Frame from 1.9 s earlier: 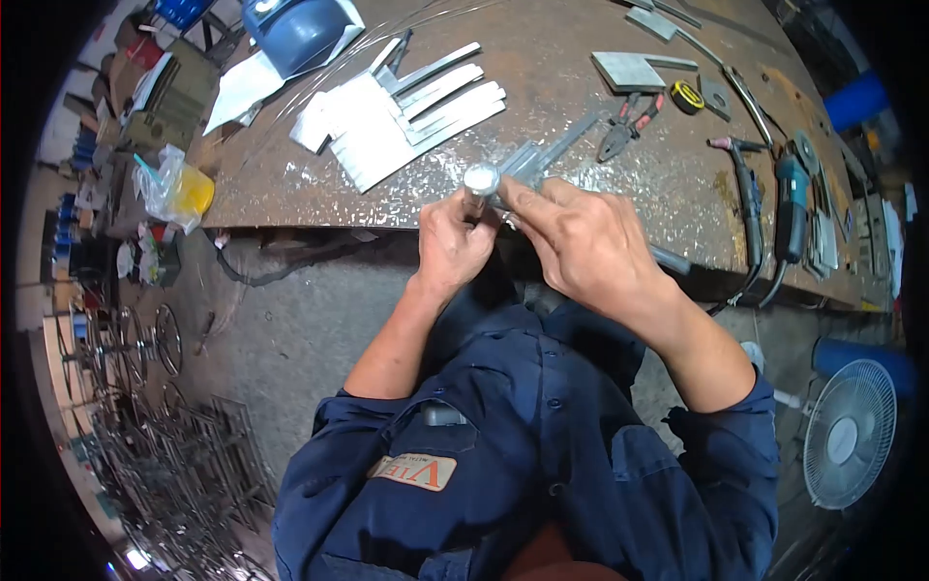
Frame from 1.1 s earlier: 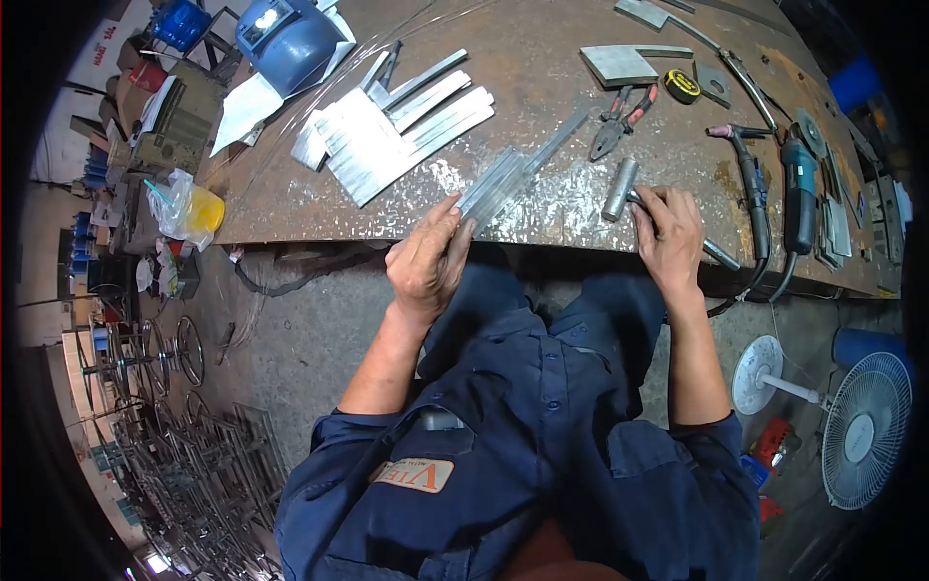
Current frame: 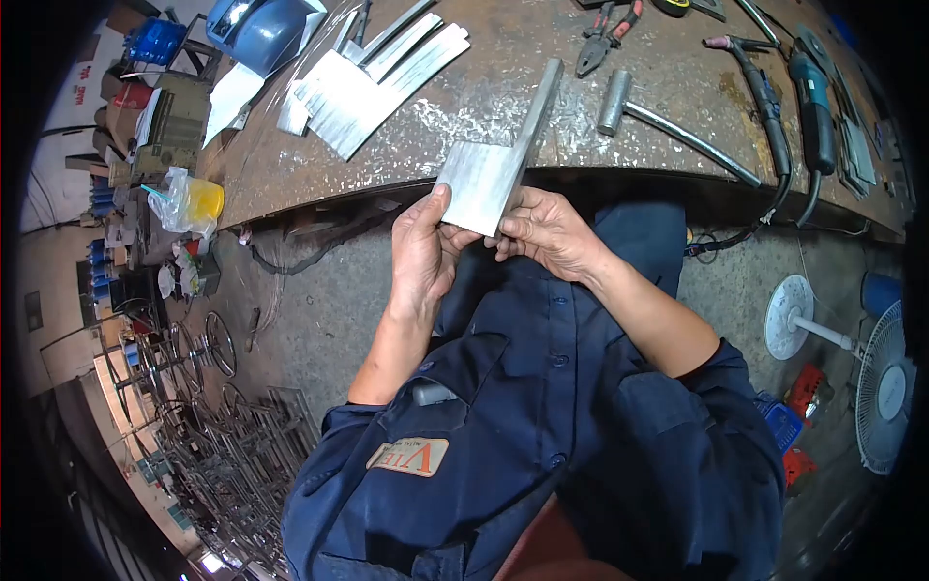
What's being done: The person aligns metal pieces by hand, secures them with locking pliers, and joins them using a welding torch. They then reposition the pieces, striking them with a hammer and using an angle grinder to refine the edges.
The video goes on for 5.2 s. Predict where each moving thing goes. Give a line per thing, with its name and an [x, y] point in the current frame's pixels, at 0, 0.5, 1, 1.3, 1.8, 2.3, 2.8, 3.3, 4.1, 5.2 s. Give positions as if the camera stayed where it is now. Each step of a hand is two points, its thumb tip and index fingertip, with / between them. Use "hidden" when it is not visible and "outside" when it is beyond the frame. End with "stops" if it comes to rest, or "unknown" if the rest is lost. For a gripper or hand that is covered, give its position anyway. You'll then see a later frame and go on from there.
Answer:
L-shaped steel plate workpiece: [491, 177] [479, 201] [477, 219] [476, 220] [455, 138] [457, 140] [479, 155] [475, 147] [432, 193] [439, 195]
TIG welding torch with pink nozzle: [764, 96] [764, 96] [764, 96] [764, 96] [764, 96] [764, 96] [764, 96] [764, 96] [778, 78] [567, 172]
left hand: [436, 184]/[467, 187] [431, 201]/[458, 198] [429, 220]/[455, 219] [431, 226]/[447, 221] [428, 162]/[413, 147] [438, 164]/[418, 142] [453, 193]/[445, 160] [450, 181]/[440, 157] [389, 205]/[409, 196] [394, 210]/[408, 213]
right hand: [505, 220]/[492, 214] [523, 188]/[510, 200] [525, 196]/[509, 210] [532, 199]/[511, 211] [532, 160]/[524, 126] [521, 161]/[504, 121] [533, 162]/[514, 121] [533, 161]/[515, 121] [776, 133]/[785, 118] [583, 234]/[582, 148]

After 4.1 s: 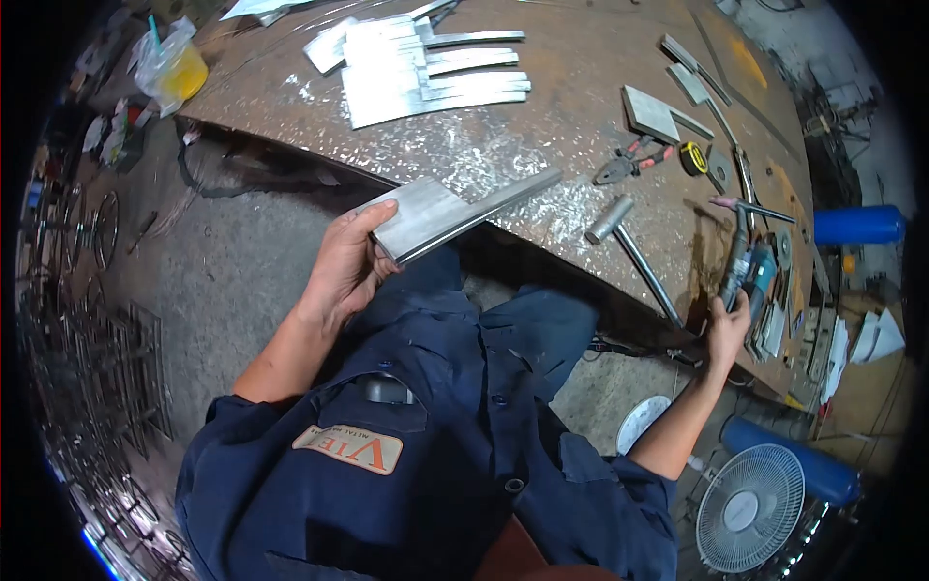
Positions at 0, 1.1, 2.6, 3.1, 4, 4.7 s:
L-shaped steel plate workpiece: [433, 215] [441, 222] [435, 221] [438, 213] [449, 220] [466, 186]
TIG welding torch with pink nozzle: [739, 259] [561, 262] [555, 267] [632, 260] [639, 281] [558, 227]
left hand: [390, 204]/[406, 204] [393, 213]/[402, 222] [393, 211]/[402, 220] [387, 204]/[401, 220] [419, 207]/[429, 205] [431, 202]/[434, 174]
right hand: [714, 296]/[726, 287] [549, 317]/[587, 254] [543, 315]/[584, 259] [604, 297]/[664, 255] [620, 331]/[662, 260] [557, 292]/[577, 221]

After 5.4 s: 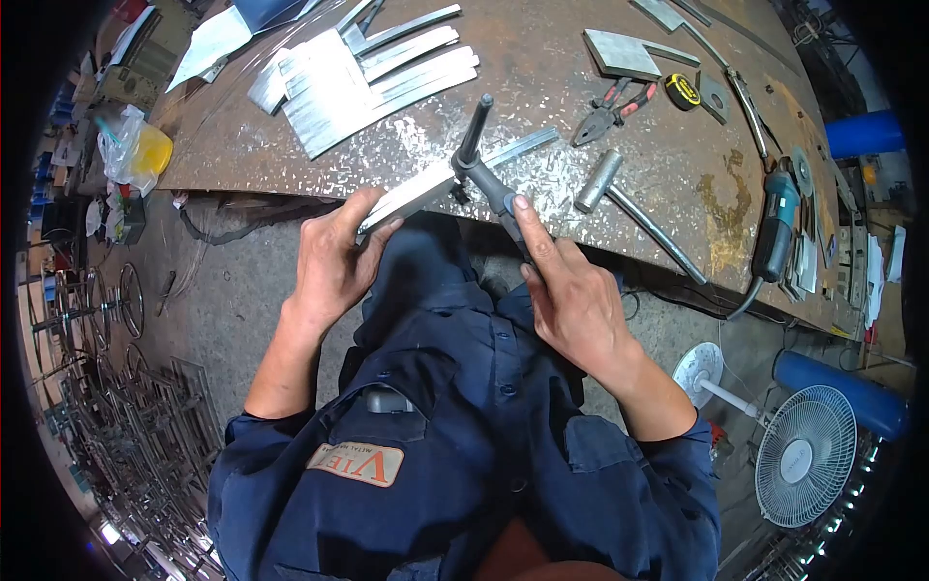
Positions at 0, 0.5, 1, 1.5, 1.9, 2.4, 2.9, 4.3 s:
L-shaped steel plate workpiece: [418, 193] [419, 193] [424, 190] [455, 227] [456, 238] [451, 234] [453, 236] [419, 235]
steel T-shaped hammer: [630, 208] [630, 208] [630, 208] [630, 208] [527, 199] [559, 216] [497, 181] [655, 191]
TIG welding torch with pink nozzle: [505, 205] [502, 203] [596, 197] [732, 196] stops
left hand: [394, 218]/[387, 195] [394, 220]/[386, 197] [396, 221]/[388, 199] [421, 277]/[448, 242] [436, 291]/[454, 261] [434, 288]/[456, 261] [431, 287]/[455, 261] [374, 249]/[377, 217]
right hand: [533, 274]/[521, 199] [542, 280]/[518, 201] [588, 251]/[629, 172] [667, 206]/[691, 178] [553, 219]/[545, 180] [532, 222]/[521, 201] [532, 213]/[502, 173] [566, 181]/[559, 166]

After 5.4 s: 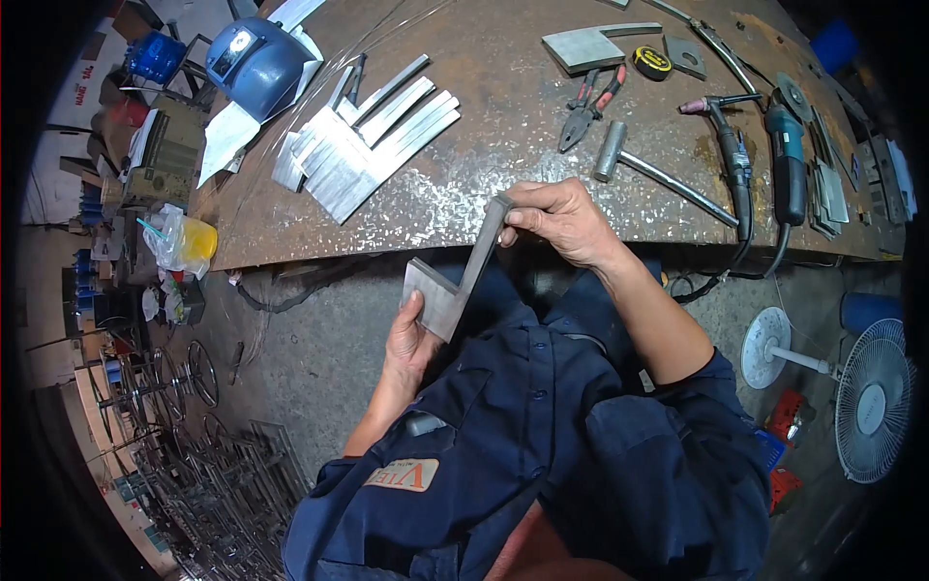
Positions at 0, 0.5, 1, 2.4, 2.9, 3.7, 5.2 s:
L-shaped steel plate workpiece: [440, 301] [432, 310] [433, 327] [387, 301] [385, 301] [382, 303] [412, 315]
steel T-shaped hammer: [647, 170] [647, 170] [647, 170] [521, 207] [547, 187] [520, 215] [581, 176]
left hand: [416, 291]/[429, 275] [403, 303]/[417, 283] [406, 314]/[422, 289] [382, 321]/[373, 302] [382, 322]/[370, 303] [378, 321]/[368, 303] [395, 322]/[402, 323]
right hand: [508, 219]/[492, 218] [514, 224]/[495, 219] [542, 283]/[512, 253] [539, 226]/[516, 192] [534, 213]/[508, 181] [539, 230]/[527, 212] [500, 257]/[474, 217]

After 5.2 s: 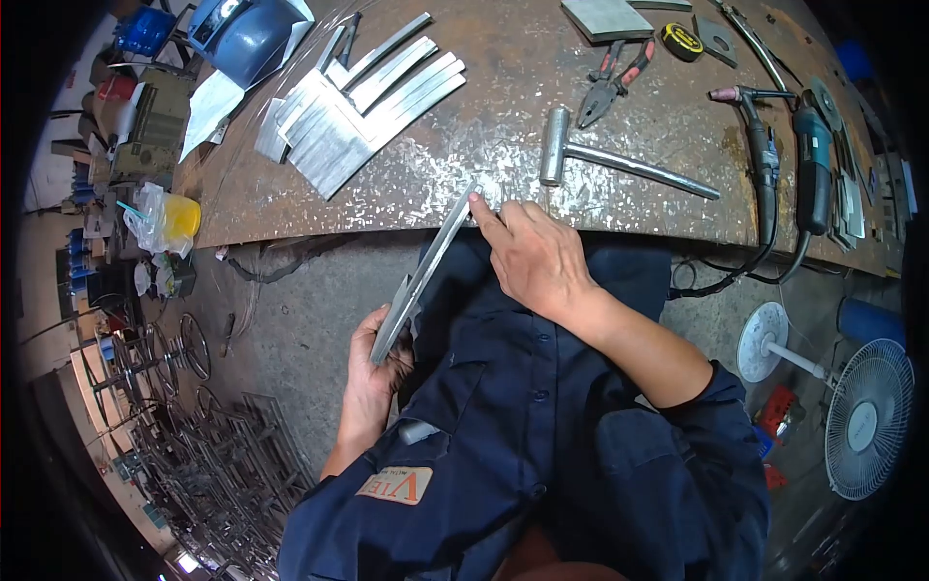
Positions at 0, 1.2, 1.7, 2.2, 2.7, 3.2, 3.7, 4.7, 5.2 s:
L-shaped steel plate workpiece: [405, 302] [406, 294] [406, 293] [407, 290] [407, 291] [407, 288] [385, 301] stops
steel T-shaped hammer: [601, 158] [601, 158] [601, 158] [601, 158] [601, 158] [601, 158] [601, 158] [509, 147] [559, 153]
TIG welding torch with pink nozzle: [761, 145] [702, 193] [562, 192] [557, 199] [558, 198] [564, 191] [778, 144] stops
left hand: [386, 306]/[394, 308] [386, 305]/[401, 306] [386, 300]/[395, 302] [386, 298]/[400, 297] [389, 298]/[395, 300] [390, 297]/[398, 299] [358, 297]/[364, 284] [357, 296]/[356, 284] [363, 320]/[351, 309]
right hand: [505, 243]/[477, 197] [709, 239]/[727, 146] [590, 241]/[582, 156] [592, 252]/[574, 165] [596, 256]/[569, 170] [600, 250]/[585, 160] [772, 179]/[796, 144] [523, 174]/[512, 162] [569, 160]/[554, 134]

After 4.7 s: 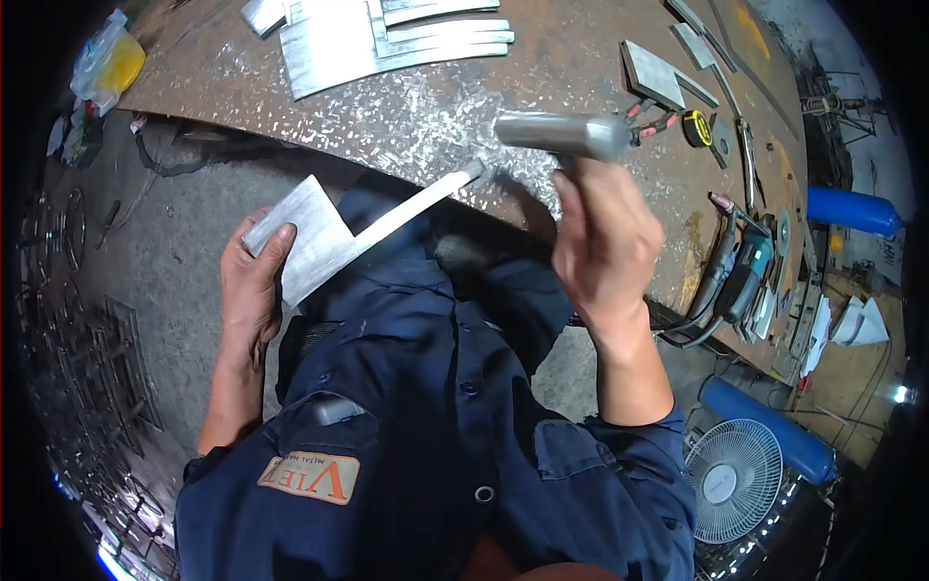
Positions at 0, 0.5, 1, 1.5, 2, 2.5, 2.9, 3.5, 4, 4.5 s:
L-shaped steel plate workpiece: [316, 244] [314, 243] [320, 254] [333, 234] [432, 131] [441, 134] [569, 181] [658, 240] [664, 260] [663, 263]
steel T-shaped hammer: [566, 148] [576, 170] [592, 187] stops
TIG welding torch with pink nozzle: [726, 247] [726, 247] [726, 247] [726, 247] [726, 247] [726, 247] [726, 247] [735, 256] [738, 320] [684, 347]
left hand: [289, 227]/[287, 211] [290, 259]/[278, 240] [300, 281]/[293, 259] [311, 261]/[303, 236] [424, 160]/[425, 129] [421, 167]/[418, 131] [518, 261]/[556, 205] [646, 246]/[652, 234] [651, 261]/[651, 252] [646, 264]/[650, 253]
right hand: [565, 180]/[566, 164] [578, 180]/[582, 152] [477, 238]/[471, 190] [502, 215]/[508, 181] [453, 171]/[448, 106] [415, 188]/[435, 121] [578, 219]/[622, 169] [730, 265]/[757, 277] [710, 354]/[759, 334] [665, 385]/[724, 361]

